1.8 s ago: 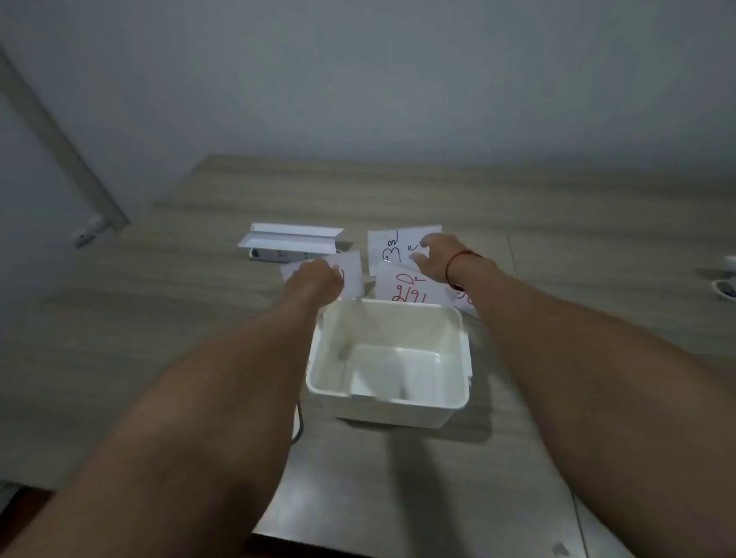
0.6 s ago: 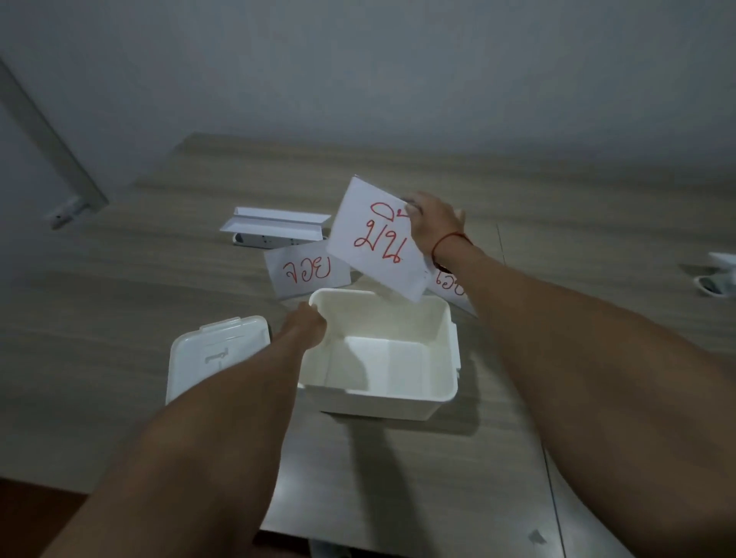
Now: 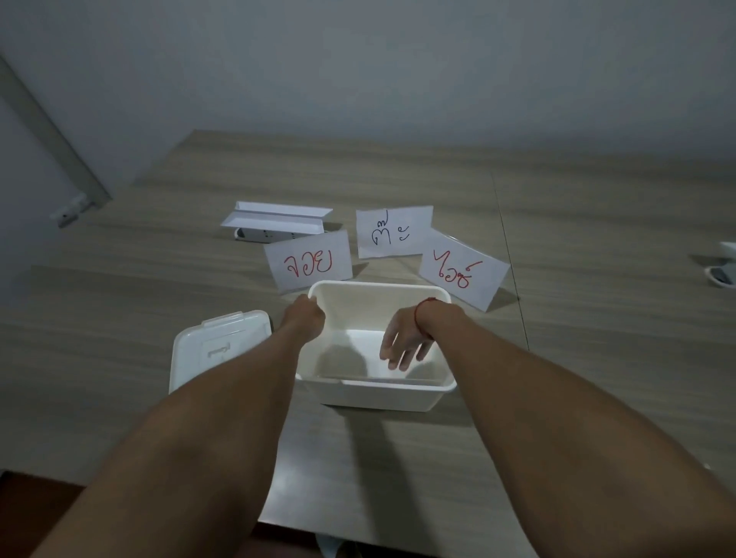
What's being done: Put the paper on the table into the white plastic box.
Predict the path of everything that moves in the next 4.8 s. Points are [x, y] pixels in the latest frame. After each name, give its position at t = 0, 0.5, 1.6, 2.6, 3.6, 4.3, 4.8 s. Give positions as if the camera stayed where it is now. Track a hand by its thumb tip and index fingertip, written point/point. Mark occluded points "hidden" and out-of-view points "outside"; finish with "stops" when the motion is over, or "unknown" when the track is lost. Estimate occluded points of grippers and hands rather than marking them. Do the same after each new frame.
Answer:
white paper with red writing จอย: [309, 262] [309, 262] [319, 193] [366, 289] [366, 289] hidden hidden
white paper with red writing ไอซ์: [462, 269] [462, 269] [462, 269] [463, 259] [436, 203] [380, 267] [380, 312]
left hand: [312, 308]/[312, 310] [305, 248]/[292, 262] [311, 178]/[315, 180] [319, 259]/[316, 245] [319, 267]/[322, 254] [318, 269]/[323, 265] [318, 256]/[316, 256]
right hand: [392, 356]/[385, 364] [401, 271]/[398, 278] [422, 280]/[438, 263] [455, 253]/[463, 261] [464, 168]/[465, 171] [397, 225]/[395, 235] [403, 259]/[408, 271]

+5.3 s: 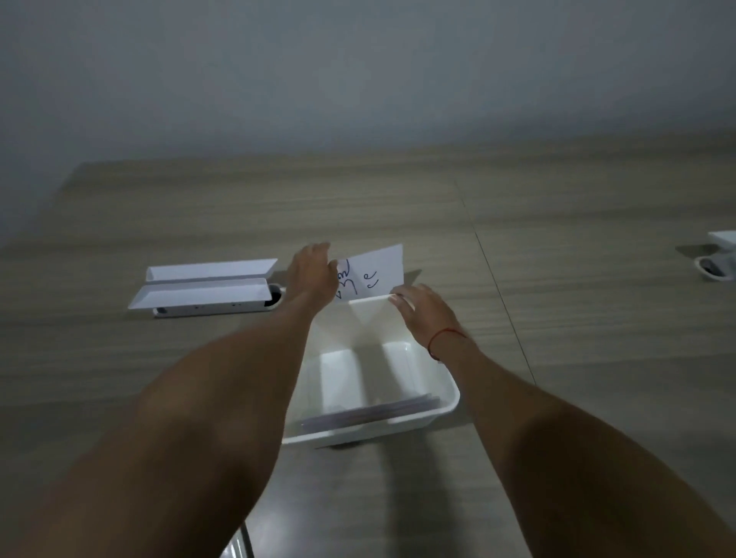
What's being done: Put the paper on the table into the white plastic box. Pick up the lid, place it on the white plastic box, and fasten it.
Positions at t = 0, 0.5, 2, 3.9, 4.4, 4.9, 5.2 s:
white paper with dark writing: [367, 273] [353, 253] [377, 370] hidden hidden hidden hidden
white plastic box: [368, 372] [368, 372] [372, 351] [374, 394] stops
white plastic lid with handle: [237, 544] [237, 544] [237, 544] [32, 397] [234, 377] [391, 337] [396, 328]
left hand: [333, 257]/[323, 241] [311, 249]/[325, 247] [294, 368]/[286, 345] [33, 406]/[7, 369] [227, 447]/[228, 373] [280, 318]/[249, 306] [309, 323]/[285, 316]
right hand: [394, 297]/[389, 303] [402, 287]/[402, 276] [458, 338]/[452, 324] [134, 264]/[185, 306] unknown

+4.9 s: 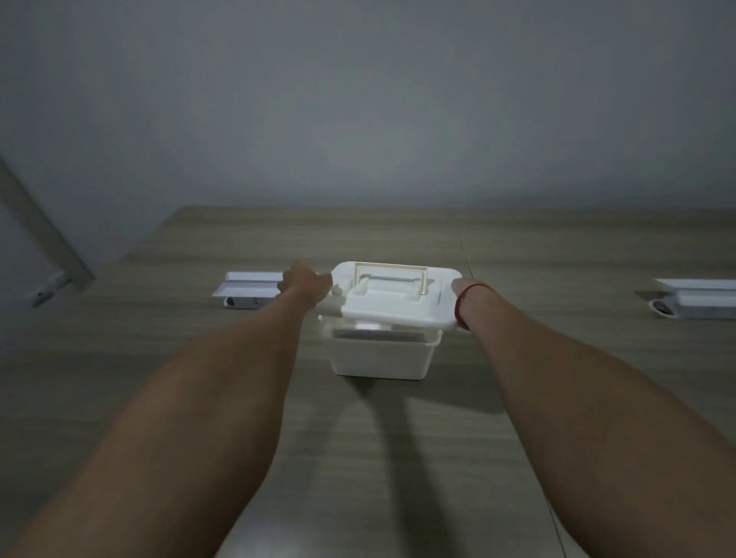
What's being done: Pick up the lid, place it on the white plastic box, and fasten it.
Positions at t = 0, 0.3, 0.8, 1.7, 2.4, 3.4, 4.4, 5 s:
white plastic box: [382, 342] [382, 342] [382, 342] [382, 342] [382, 342] [382, 342] [377, 331] [377, 319]
white plastic lid with handle: [389, 292] [394, 297] [380, 307] [379, 314] [379, 313] [380, 310] [379, 306] [380, 291]
left hand: [326, 277]/[308, 274] [341, 290]/[325, 290] [331, 295]/[320, 302] [335, 298]/[306, 314] [329, 298]/[321, 307] [329, 295]/[321, 290] [354, 303]/[318, 291] [355, 298]/[338, 286]
right hand: [449, 288]/[456, 293] [447, 280]/[460, 294] [428, 294]/[438, 303] [427, 298]/[439, 315] [427, 298]/[442, 318] [434, 297]/[438, 303] [412, 301]/[440, 300] [413, 300]/[435, 292]

